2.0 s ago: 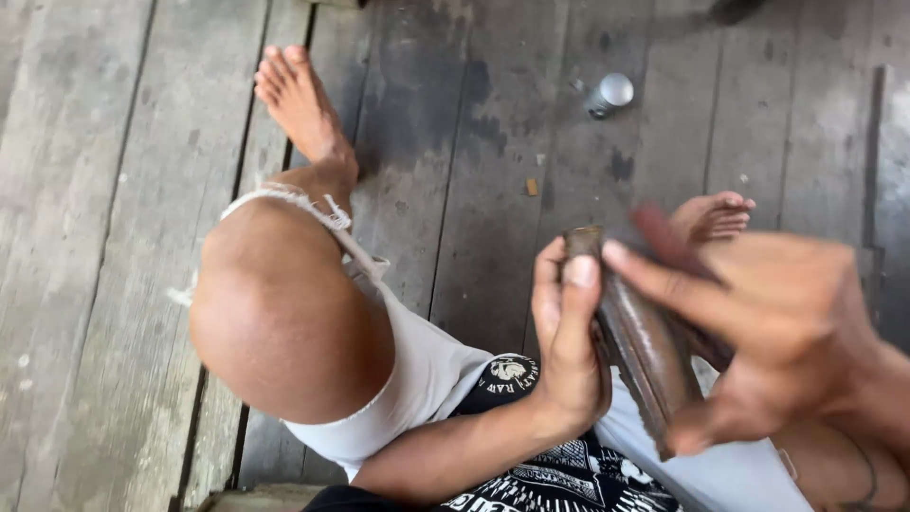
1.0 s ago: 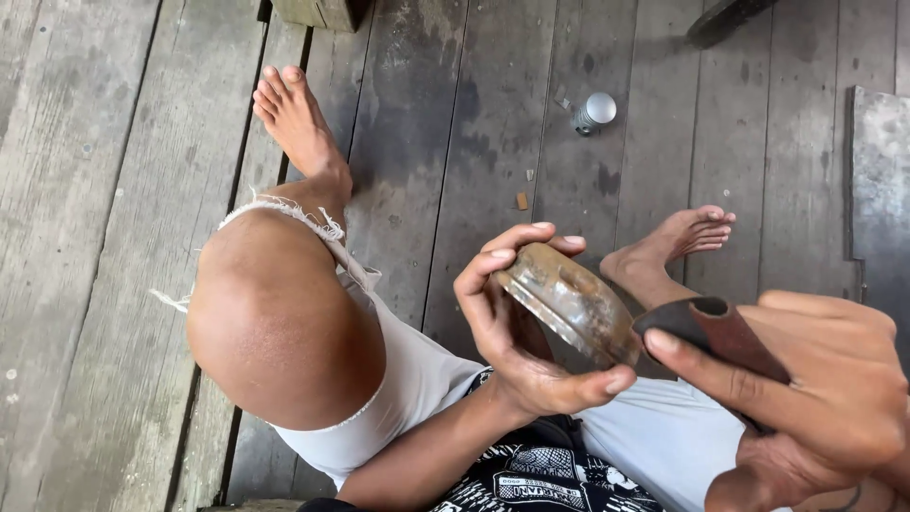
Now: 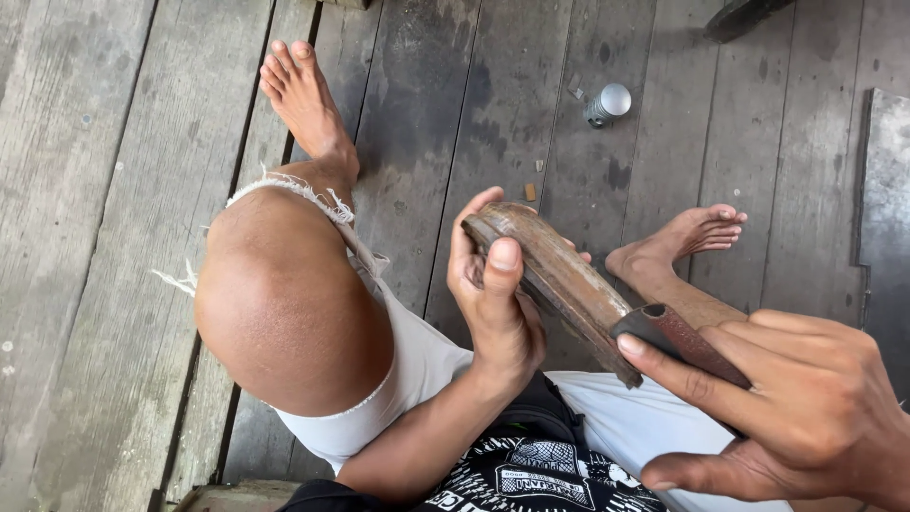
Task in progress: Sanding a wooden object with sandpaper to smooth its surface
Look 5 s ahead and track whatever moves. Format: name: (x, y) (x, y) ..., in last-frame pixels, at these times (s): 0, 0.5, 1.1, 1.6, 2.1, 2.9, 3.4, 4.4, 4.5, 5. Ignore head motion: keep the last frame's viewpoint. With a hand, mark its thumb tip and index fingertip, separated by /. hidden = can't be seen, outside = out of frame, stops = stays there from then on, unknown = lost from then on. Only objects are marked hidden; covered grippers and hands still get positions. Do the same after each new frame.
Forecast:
rusty brown oblong cover: (557, 287) (550, 282) (569, 307) (599, 346) (570, 322) (577, 370) (579, 361) (581, 350) (583, 343) (582, 355)
folded reddish sandpaper: (680, 346) (637, 299) (621, 301) (625, 306) (644, 368) (647, 296) (642, 318) (641, 322) (640, 309) (637, 305)
left hand: (510, 248)/(500, 191) (499, 244)/(495, 211) (542, 295)/(513, 230) (562, 321)/(541, 251) (504, 237)/(581, 245) (572, 244)/(636, 311) (574, 241)/(632, 302) (570, 228)/(633, 286) (568, 226)/(632, 291) (569, 232)/(625, 301)
right hand: (638, 463)/(632, 350) (614, 487)/(602, 295) outside/(582, 306) (604, 510)/(589, 309) (650, 436)/(599, 378) (648, 332)/(608, 310) (642, 334)/(597, 329) (622, 323)/(610, 327) (631, 302)/(602, 309) (625, 304)/(613, 307)

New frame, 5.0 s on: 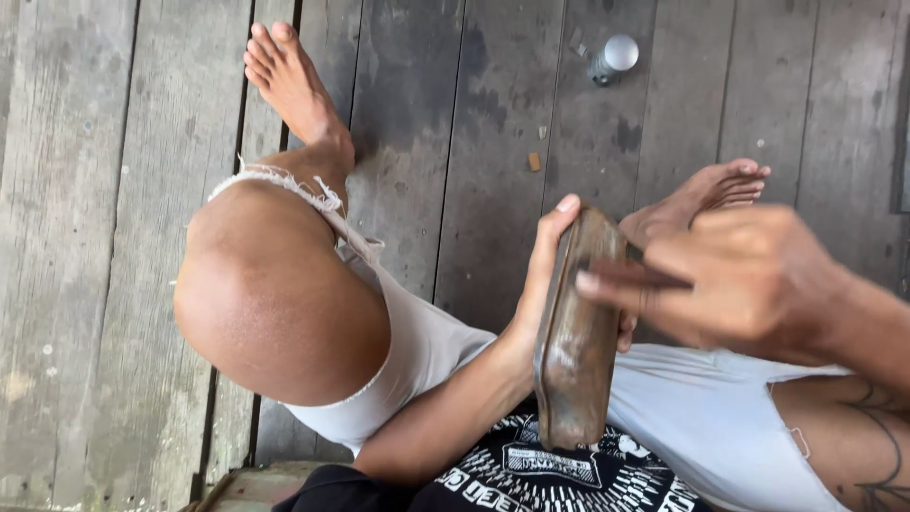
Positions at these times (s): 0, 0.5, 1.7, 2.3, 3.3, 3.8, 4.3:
folded reddish sandpaper: (633, 276) (636, 271) (640, 271) (651, 308) (641, 272) (647, 296) (650, 309)
left hand: (560, 202)/(624, 271) (564, 205)/(640, 278) (563, 207)/(630, 280) (569, 214)/(643, 271) (560, 206)/(633, 274) (570, 215)/(638, 276) (567, 214)/(641, 273)
right hand: (620, 275)/(607, 280) (641, 289)/(594, 290) (647, 295)/(592, 297) (635, 320)/(599, 320) (664, 309)/(600, 298) (643, 304)/(591, 302) (642, 311)/(595, 315)

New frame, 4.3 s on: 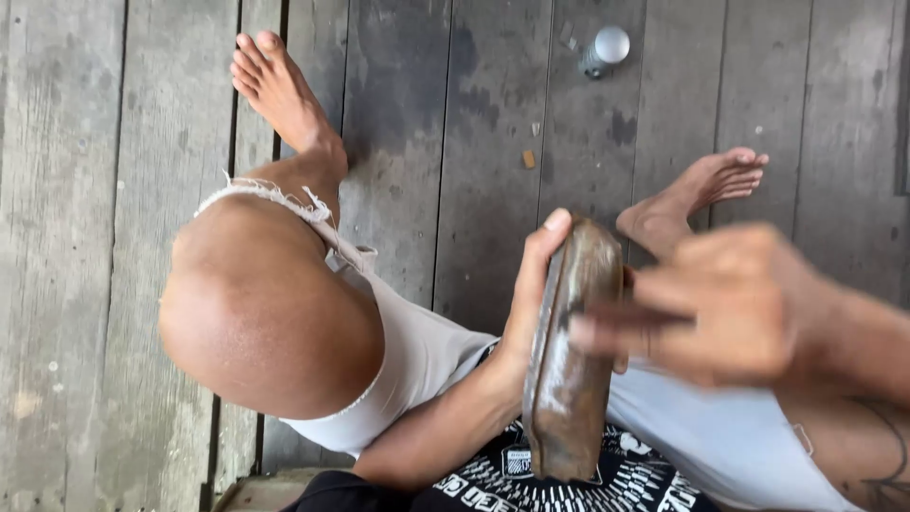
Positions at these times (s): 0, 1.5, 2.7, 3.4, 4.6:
folded reddish sandpaper: (633, 316) (628, 353) (637, 243) (636, 286) (632, 331)
left hand: (550, 220)/(629, 275) (549, 221)/(627, 274) (552, 225)/(638, 280) (555, 233)/(630, 306) (555, 223)/(621, 287)
right hand: (625, 317)/(578, 324) (644, 386)/(577, 372) (661, 281)/(597, 276) (638, 314)/(586, 309) (641, 339)/(588, 338)

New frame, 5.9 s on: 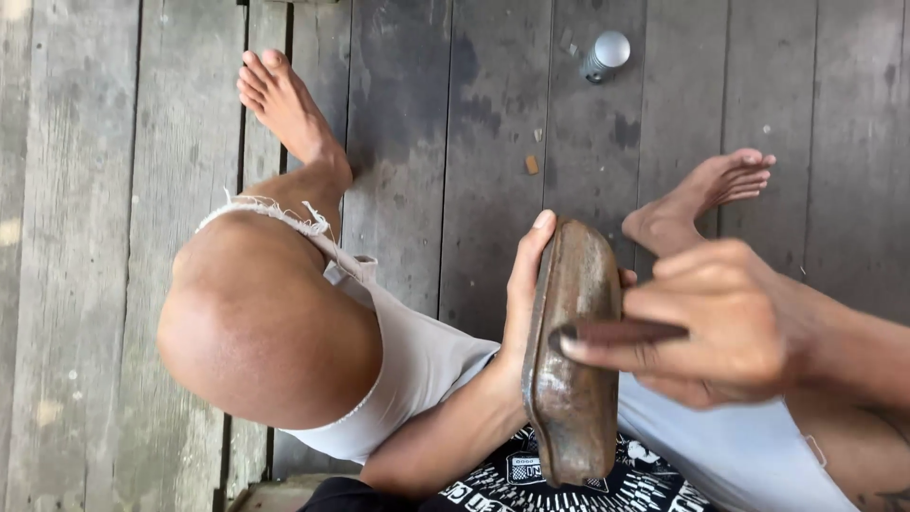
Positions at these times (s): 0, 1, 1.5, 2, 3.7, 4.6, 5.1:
rusty brown oblong cover: (574, 351) (576, 344) (576, 345) (603, 341) (693, 188) (706, 163) (620, 188)
folded reddish sandpaper: (621, 333) (610, 264) (608, 255) (885, 28) hidden hidden hidden
left hand: (538, 222)/(614, 259) (529, 212)/(618, 268) (529, 214)/(619, 264) (536, 203)/(641, 256) (598, 96)/(687, 124) (679, 90)/(692, 113) (544, 95)/(599, 127)
right hand: (634, 348)/(578, 347) (630, 311)/(576, 296) (629, 292)/(578, 290) (876, 89)/(873, 10) (740, 188)/(723, 149) unknown

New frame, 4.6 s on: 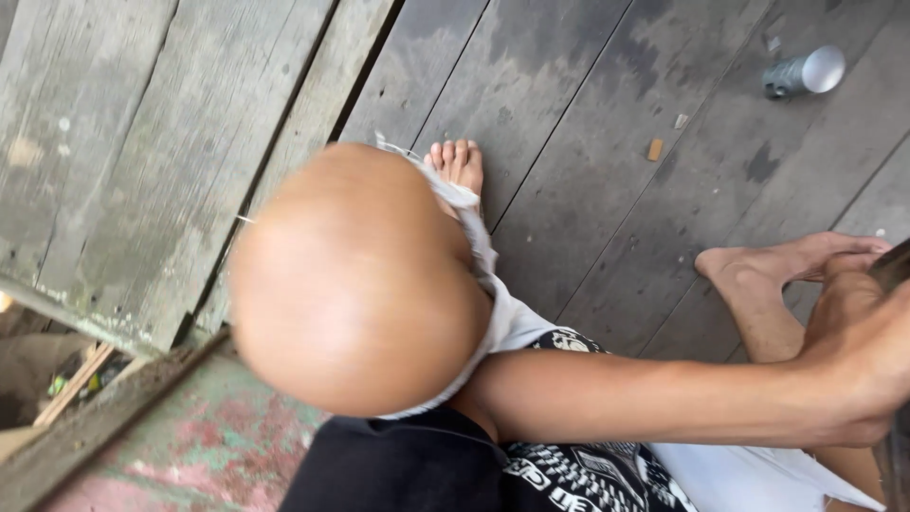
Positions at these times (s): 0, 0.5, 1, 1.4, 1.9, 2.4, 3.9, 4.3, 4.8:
rusty brown oblong cover: (899, 334) (827, 325) (864, 411) (813, 435) (796, 466) (776, 443) (791, 460) (824, 457) (811, 469)
left hand: outside/(889, 272) (815, 208)/(819, 251) outside (876, 314)/outside (873, 354)/outside (831, 342)/(883, 370) (839, 360)/(884, 410) (861, 390)/(880, 307) (876, 380)/(902, 415)

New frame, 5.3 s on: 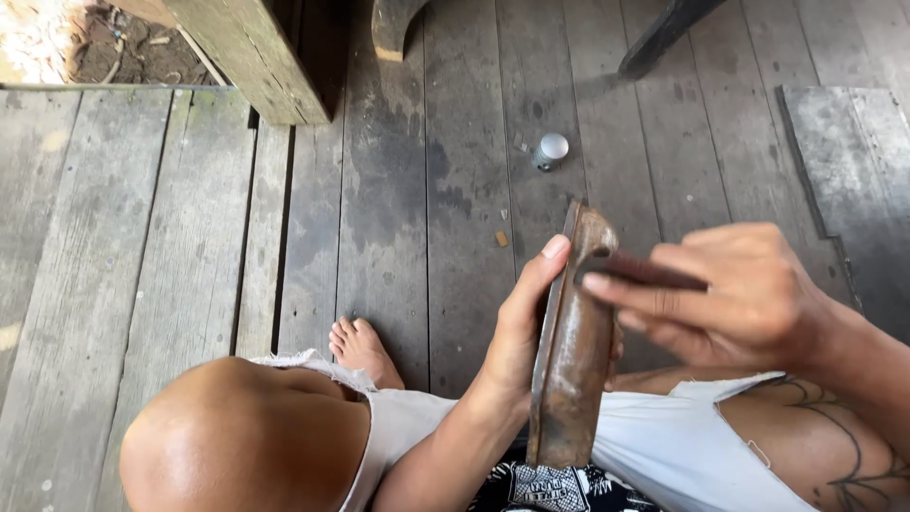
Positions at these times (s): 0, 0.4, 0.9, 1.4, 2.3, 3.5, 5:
rusty brown oblong cover: (573, 337) (580, 355) (570, 363) (567, 360) (556, 367) stops
folded reddish sandpaper: (643, 273) (629, 390) (618, 386) (619, 372) (629, 348) (613, 353) (596, 391)
left hand: (548, 244)/(614, 276) (564, 277)/(602, 241) (552, 287)/(600, 255) (545, 282)/(614, 298) (530, 296)/(604, 305) (522, 293)/(598, 286) (524, 286)/(602, 296)
right hand: (627, 307)/(593, 290) (603, 399)/(579, 409) (594, 396)/(571, 399) (612, 400)/(571, 387) (614, 385)/(587, 358) (595, 402)/(567, 366) (599, 407)/(573, 395)

